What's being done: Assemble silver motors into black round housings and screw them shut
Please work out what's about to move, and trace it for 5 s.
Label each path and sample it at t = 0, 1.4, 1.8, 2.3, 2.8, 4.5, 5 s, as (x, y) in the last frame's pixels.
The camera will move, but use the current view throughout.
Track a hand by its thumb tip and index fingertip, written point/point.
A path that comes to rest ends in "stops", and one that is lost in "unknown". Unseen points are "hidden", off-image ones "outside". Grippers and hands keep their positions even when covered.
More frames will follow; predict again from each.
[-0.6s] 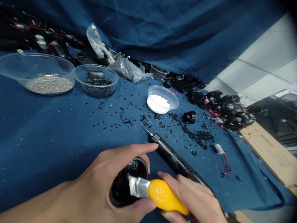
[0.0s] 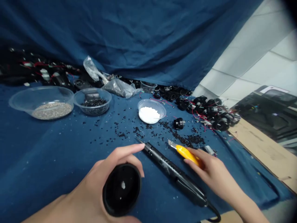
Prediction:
yellow utility knife: (187, 154) (190, 159) stops
black round housing with motor: (122, 189) outside (147, 212) (132, 136) (128, 131) (108, 117) hidden

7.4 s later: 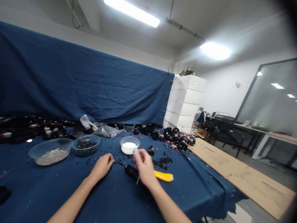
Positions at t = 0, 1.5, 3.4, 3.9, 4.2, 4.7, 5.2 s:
silver motor with red wires: (136, 153) (127, 164) (173, 178) (128, 164) (125, 167) stops
left hand: (114, 161)/(113, 164) (125, 163)/(124, 169) (131, 154)/(128, 163) (125, 165)/(121, 171) (123, 162)/(118, 174) (122, 161)/(118, 174) (125, 165)/(122, 172)
right hand: (137, 155)/(136, 157) (126, 165)/(123, 164) (170, 171)/(161, 166) (128, 163)/(125, 164) (124, 165)/(122, 167) stops

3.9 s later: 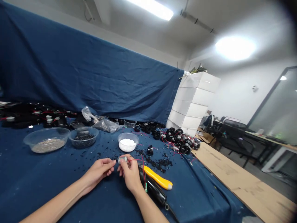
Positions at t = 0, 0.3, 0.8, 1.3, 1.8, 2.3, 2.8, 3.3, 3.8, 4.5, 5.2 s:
silver motor with red wires: (123, 160) (118, 163) (118, 164) (119, 163) (122, 162) (122, 162) (122, 163) (121, 164) (122, 167) (122, 167) (119, 168)
left hand: (118, 162)/(114, 167) (117, 158)/(111, 170) (116, 157)/(111, 170) (118, 162)/(114, 169) (119, 163)/(116, 168) (120, 165)/(118, 169) (120, 168)/(119, 170) (120, 170)/(118, 173) unknown
right hand: (121, 160)/(119, 161) (117, 162)/(115, 163) (116, 163)/(115, 164) (117, 163)/(116, 164) (119, 159)/(119, 163) (121, 156)/(121, 163) (119, 158)/(120, 165) (117, 164)/(120, 170) (116, 167)/(120, 171) (118, 166)/(119, 173) (115, 169)/(115, 175)

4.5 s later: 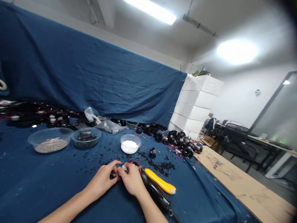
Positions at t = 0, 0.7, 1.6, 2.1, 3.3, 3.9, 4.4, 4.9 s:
left hand: (117, 177)/(123, 166) (114, 179)/(122, 166) (116, 178)/(123, 163) (118, 178)/(124, 165) (118, 179)/(121, 174) stops
right hand: (120, 168)/(121, 175) (118, 170)/(117, 177) (118, 171)/(119, 175) (117, 172)/(119, 175) (116, 172)/(120, 168) (116, 171)/(118, 173) (116, 171)/(120, 170) (116, 171)/(119, 171)

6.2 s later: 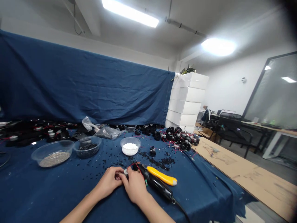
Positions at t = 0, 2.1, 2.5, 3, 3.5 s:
left hand: (122, 181)/(127, 178) (121, 178)/(124, 174) (119, 178)/(122, 174) (123, 170)/(121, 168) unknown
right hand: (122, 174)/(126, 173) (124, 178)/(126, 174) (123, 179)/(124, 175) (125, 168)/(126, 168) (128, 167)/(129, 175)

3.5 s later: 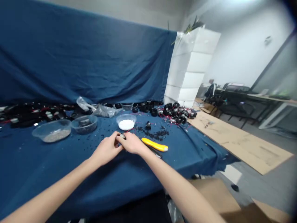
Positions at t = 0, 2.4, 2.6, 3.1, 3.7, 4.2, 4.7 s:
silver motor with red wires: hidden hidden (110, 155) (113, 160) (124, 154) (118, 158) (120, 165)

